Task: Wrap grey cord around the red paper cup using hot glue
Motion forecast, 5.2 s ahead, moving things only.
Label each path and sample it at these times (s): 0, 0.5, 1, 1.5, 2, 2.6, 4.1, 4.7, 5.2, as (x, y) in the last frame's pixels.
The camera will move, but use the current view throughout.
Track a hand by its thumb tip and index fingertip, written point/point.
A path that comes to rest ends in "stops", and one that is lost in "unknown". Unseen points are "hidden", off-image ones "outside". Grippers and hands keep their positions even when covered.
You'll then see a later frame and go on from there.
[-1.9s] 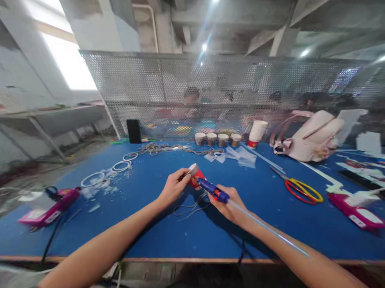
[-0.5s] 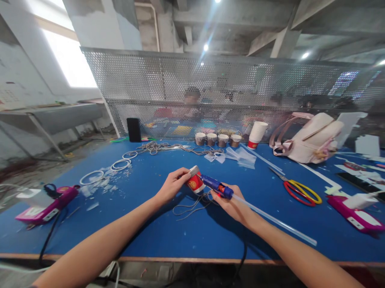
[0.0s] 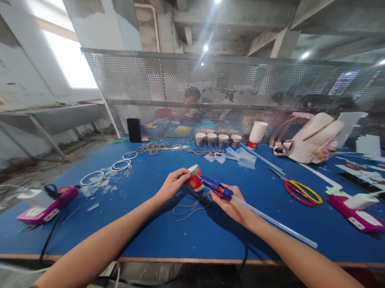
red paper cup: (195, 178) (194, 181) (185, 172) (184, 170) (187, 174) (190, 180) (194, 183) stops
blue hot glue gun: (217, 188) (221, 185) (230, 170) (231, 176) stops
grey cord: (193, 207) (196, 206) (200, 201) (198, 203) (187, 210) stops
left hand: (191, 174)/(192, 180) (188, 174)/(189, 180) (181, 164)/(181, 169) (181, 165)/(182, 167) (186, 171)/(187, 172) (189, 180)/(192, 180) (191, 186)/(195, 181) (190, 179)/(193, 182) (191, 178)/(192, 183)
right hand: (213, 193)/(216, 198) (214, 190)/(220, 197) (223, 173)/(224, 179) (236, 183)/(241, 186) (191, 180)/(188, 180) (194, 180)/(193, 183) (199, 176)/(197, 179) stops

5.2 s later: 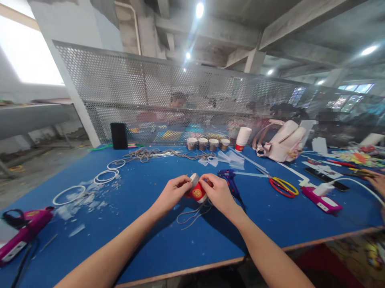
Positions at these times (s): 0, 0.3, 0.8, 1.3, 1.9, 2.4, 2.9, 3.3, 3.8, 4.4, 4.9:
red paper cup: (197, 189) (197, 189) (199, 185) (198, 187) (199, 189) (198, 189) (198, 188) (198, 188) (197, 183) (197, 182) (194, 181)
grey cord: (194, 214) (194, 214) (195, 213) (195, 213) (197, 213) (197, 213) (198, 214) (197, 214) (199, 214) (207, 206) (207, 205)
left hand: (195, 184)/(195, 189) (195, 183)/(194, 190) (196, 184)/(197, 188) (192, 187)/(193, 191) (194, 189)/(193, 192) (195, 184)/(198, 187) (195, 187)/(196, 191) (196, 190)/(195, 193) (193, 186)/(194, 188) (194, 188)/(196, 185) (190, 186)/(190, 182)
right hand: (202, 180)/(198, 184) (202, 180)/(199, 184) (203, 180)/(200, 183) (202, 180)/(199, 183) (203, 180)/(201, 183) (201, 186)/(199, 185) (201, 185)/(201, 189) (201, 185)/(202, 190) (204, 188)/(201, 191) (231, 183)/(234, 183) (228, 179)/(223, 182)

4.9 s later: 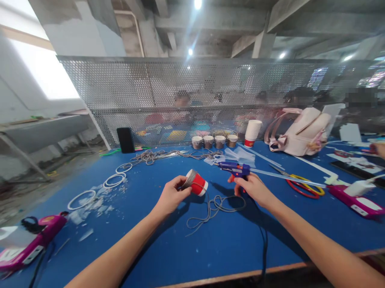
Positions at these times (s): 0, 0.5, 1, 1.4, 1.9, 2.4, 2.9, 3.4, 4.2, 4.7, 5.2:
red paper cup: (197, 183) (196, 185) (197, 185) (197, 186) (199, 188) (200, 190) (199, 190) (199, 191) (190, 180) (191, 181) (196, 185)
blue hot glue gun: (236, 170) (223, 191) (220, 196) (220, 197) (225, 194) (227, 193) (228, 192) (229, 191) (234, 166) (238, 175) (238, 175)
grey cord: (212, 209) (205, 216) (203, 217) (203, 217) (205, 216) (206, 216) (207, 216) (207, 216) (212, 208) (212, 209) (203, 216)
left hand: (193, 189)/(193, 185) (194, 190)/(195, 187) (195, 191)/(196, 189) (194, 191)/(196, 189) (193, 194)/(195, 190) (194, 195)/(193, 192) (193, 196)/(192, 192) (193, 196)/(192, 192) (187, 182)/(186, 179) (188, 184)/(188, 181) (192, 189)/(194, 186)
right hand: (234, 179)/(230, 182) (218, 197)/(222, 201) (218, 200)/(222, 207) (219, 202)/(222, 207) (222, 198)/(226, 205) (222, 198)/(227, 204) (222, 198)/(229, 206) (222, 198)/(225, 204) (230, 170)/(231, 174) (243, 189)/(247, 194) (200, 192)/(202, 189)

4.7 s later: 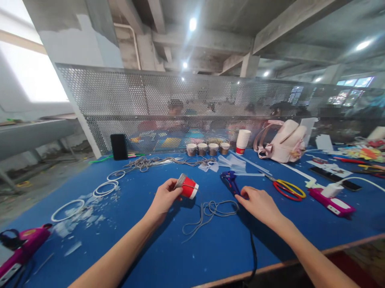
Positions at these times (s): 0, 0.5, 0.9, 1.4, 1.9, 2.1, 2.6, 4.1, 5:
red paper cup: (187, 186) (192, 191) (194, 192) (197, 194) (199, 200) (200, 199) (200, 201) (202, 202) (204, 204)
grey cord: (208, 214) (200, 221) (199, 222) (198, 223) (198, 225) (197, 224) (196, 226) (197, 225) (200, 225)
left hand: (185, 189)/(184, 186) (189, 195)/(190, 192) (192, 198)/(194, 196) (197, 200)/(198, 199) (197, 203)/(200, 201) (197, 205)/(201, 203) (199, 201)/(200, 205) (197, 196)/(199, 204) (201, 199)/(202, 206)
right hand: (236, 194)/(240, 199) (196, 198)/(197, 194) (201, 199)/(200, 203) (204, 199)/(203, 198) (204, 194)/(203, 200) (203, 194)/(203, 200) (204, 195)/(204, 201) (206, 193)/(206, 198) (208, 192)/(207, 198)

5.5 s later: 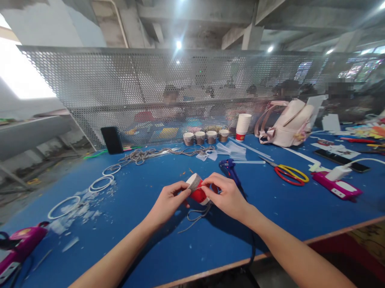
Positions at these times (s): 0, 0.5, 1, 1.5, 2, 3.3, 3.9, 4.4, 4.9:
red paper cup: (198, 190) (198, 195) (199, 196) (198, 195) (194, 187) (189, 183) stops
blue hot glue gun: (229, 169) (229, 169) (229, 169) (229, 169) (229, 169) (223, 165) (223, 181) (220, 188) (220, 191)
grey cord: (197, 216) (196, 217) (196, 218) (197, 218) (195, 217) (207, 203) (203, 209) (201, 212) (201, 213)
left hand: (194, 191)/(195, 196) (195, 193)/(193, 199) (195, 197)/(196, 199) (193, 195)/(191, 202) (192, 192)/(188, 199) (186, 188)/(186, 190) (189, 189)/(187, 190) (189, 190)/(188, 192) (191, 191)/(190, 193)
right hand: (205, 187)/(202, 190) (204, 189)/(200, 192) (204, 188)/(201, 192) (202, 190)/(200, 194) (200, 202)/(199, 205) (223, 172)/(222, 172) (218, 191)/(224, 195) (215, 195)/(217, 198) (215, 197)/(220, 202)

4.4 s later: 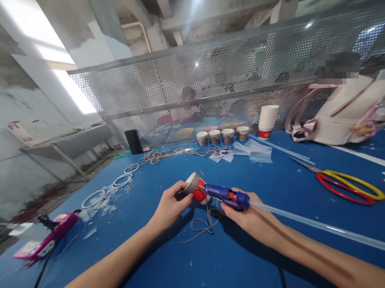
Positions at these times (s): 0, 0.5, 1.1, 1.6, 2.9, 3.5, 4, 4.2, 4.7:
blue hot glue gun: (229, 197) (227, 201) (228, 202) (228, 203) (233, 192) (235, 181) (236, 179) (240, 187) (219, 194)
grey cord: (206, 222) (205, 223) (205, 223) (205, 223) (208, 221) (211, 216) (210, 216) (210, 216) (198, 219)
left hand: (194, 195)/(193, 196) (195, 196)/(194, 198) (195, 198)/(194, 199) (195, 197)/(194, 199) (190, 199)/(189, 198) (184, 190)/(182, 189) (184, 189)/(185, 190) stops
right hand: (224, 204)/(226, 207) (223, 207)/(229, 213) (226, 210)/(230, 215) (227, 208)/(231, 213) (227, 203)/(233, 207) (228, 189)/(232, 198) (234, 182)/(238, 184) (247, 194)/(252, 194) (229, 206)/(228, 202)

